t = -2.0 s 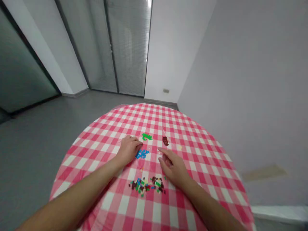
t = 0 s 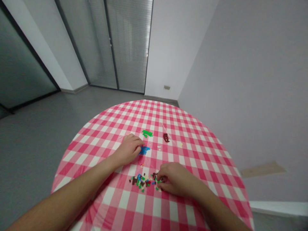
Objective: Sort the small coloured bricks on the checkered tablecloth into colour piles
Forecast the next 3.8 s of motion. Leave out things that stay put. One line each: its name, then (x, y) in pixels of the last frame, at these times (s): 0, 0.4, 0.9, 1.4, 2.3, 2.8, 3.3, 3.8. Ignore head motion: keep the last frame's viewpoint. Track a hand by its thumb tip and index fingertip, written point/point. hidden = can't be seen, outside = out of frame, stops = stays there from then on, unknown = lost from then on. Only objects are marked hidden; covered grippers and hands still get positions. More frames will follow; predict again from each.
small green brick: (159, 180) (158, 159) (151, 151) (141, 142) (140, 145) (145, 137) hidden hidden
left hand: (140, 146)/(145, 147) (149, 157)/(154, 156) (149, 150)/(150, 150) (138, 143)/(142, 143) (138, 144)/(140, 147) (139, 144)/(146, 141) stops
right hand: (160, 181)/(159, 187) (157, 161)/(156, 161) (157, 158)/(160, 154) (159, 156)/(160, 151) (160, 156)/(159, 152) (161, 156)/(158, 153) (165, 174)/(159, 177) (163, 175)/(158, 179)

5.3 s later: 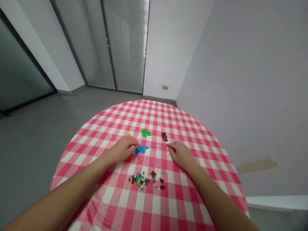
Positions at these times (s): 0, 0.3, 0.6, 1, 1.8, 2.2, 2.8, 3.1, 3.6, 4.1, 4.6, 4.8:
small cream brick: (167, 171) (167, 171) (166, 171) (170, 157) (176, 145) stops
small green brick: (164, 173) (164, 173) (164, 173) (164, 173) (164, 173) (164, 173) (162, 171) (158, 159) (148, 149) (138, 142) (139, 139) (143, 139)
left hand: (134, 146)/(139, 150) (133, 146)/(139, 150) (134, 146)/(139, 150) (125, 136)/(131, 138) (128, 138)/(133, 140) (128, 139)/(133, 141) (129, 140)/(134, 142) (149, 158)/(155, 156) (148, 148)/(148, 151) (137, 142)/(138, 146) (136, 143)/(139, 143) (137, 144)/(143, 143)
right hand: (171, 148)/(166, 146) (169, 150)/(163, 148) (169, 172)/(164, 173) (172, 157)/(169, 160) (180, 144)/(174, 141) (171, 155)/(167, 155) (167, 172)/(161, 175) (159, 162)/(157, 162) (156, 156)/(155, 156) (158, 154)/(157, 155) (158, 162)/(155, 163) (155, 173)/(151, 173)

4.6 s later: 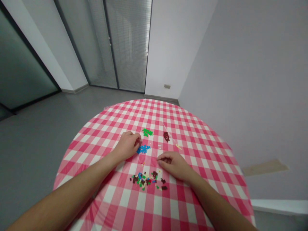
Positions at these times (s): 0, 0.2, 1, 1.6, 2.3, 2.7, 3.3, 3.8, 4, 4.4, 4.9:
small green brick: (141, 139) (145, 139) (145, 134) hidden hidden hidden hidden hidden hidden hidden hidden
small brown brick: (156, 174) (156, 174) (155, 174) (170, 149) (169, 148) (168, 147) (168, 147) (169, 147) (167, 143) (165, 141) (165, 141)
left hand: (137, 143)/(140, 142) (138, 143)/(144, 142) (138, 142)/(146, 134) (138, 142)/(145, 135) (138, 142)/(145, 135) (135, 140)/(141, 142) (127, 135)/(133, 135) (127, 134)/(132, 136) (127, 134)/(132, 135) (127, 135)/(132, 136) (143, 167)/(145, 171)
right hand: (159, 163)/(156, 163) (156, 173)/(153, 173) (159, 175)/(152, 176) (170, 151)/(168, 150) (171, 148)/(167, 147) (171, 148)/(168, 148) (170, 147)/(169, 149) (171, 148)/(170, 150) (171, 149)/(168, 147) (170, 147)/(166, 142) (165, 151)/(162, 150)

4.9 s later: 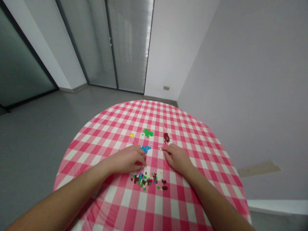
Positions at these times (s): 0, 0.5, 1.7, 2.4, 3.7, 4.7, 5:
small cream brick: (144, 166) (152, 161) (176, 148) stops
tiny orange-yellow brick: hidden hidden (145, 162) (145, 164) (152, 162) stops
left hand: (143, 167)/(146, 171) (151, 161)/(152, 164) (143, 160)/(145, 164) (144, 162)/(146, 167) (150, 161)/(152, 167) (147, 161)/(153, 164) (147, 161)/(152, 164)
right hand: (165, 151)/(162, 150) (157, 162)/(155, 163) (175, 152)/(174, 154) (162, 173)/(158, 177) (161, 163)/(157, 166) stops

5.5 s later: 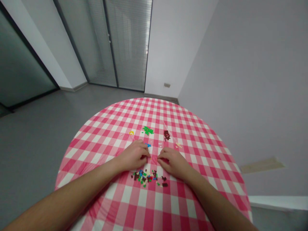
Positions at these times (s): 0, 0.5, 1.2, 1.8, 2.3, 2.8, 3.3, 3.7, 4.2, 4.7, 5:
tiny orange-yellow brick: (150, 157) (151, 157) (152, 158) (152, 159) (152, 159) (153, 160) (154, 159) (129, 132) stops
left hand: (145, 157)/(150, 160) (146, 158)/(151, 161) (151, 159)/(151, 162) (151, 159)/(150, 162) (152, 159)/(150, 162) (152, 160)/(152, 162) (154, 160)/(153, 162) (128, 130)/(128, 133) (129, 132)/(129, 136) stops
right hand: (159, 159)/(159, 163) (159, 162)/(156, 164) (159, 161)/(157, 164) (161, 161)/(161, 164) (162, 161)/(160, 164) (156, 159)/(155, 162) (159, 157)/(157, 159) (162, 156)/(159, 157) (161, 158)/(158, 160) (167, 177)/(162, 179) (167, 175)/(162, 177)

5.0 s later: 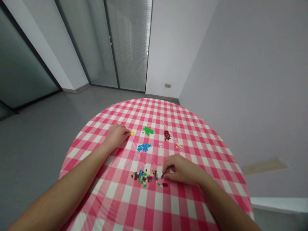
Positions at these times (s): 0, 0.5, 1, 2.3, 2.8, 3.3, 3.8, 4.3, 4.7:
dark brown brick: (163, 176) (171, 151) (169, 150) (166, 139) hidden hidden hidden hidden hidden
dark brown rectangular brick: (165, 185) (165, 185) (165, 185) (165, 185) (165, 185) (168, 150) (168, 144) (166, 139) (166, 138)
left hand: (130, 133)/(130, 135) (131, 131)/(130, 132) (133, 133)/(133, 135) (136, 136)/(136, 139) (145, 149)/(146, 152) (143, 148)/(144, 151) (146, 156)/(145, 161) (132, 180)/(133, 175) (136, 181)/(134, 177)
right hand: (167, 175)/(162, 177) (174, 151)/(172, 153) (171, 150)/(169, 153) (168, 145)/(167, 141) (166, 190)/(161, 187) (170, 149)/(168, 152) (170, 145)/(167, 146) (168, 146)/(165, 141) (167, 147)/(164, 142)

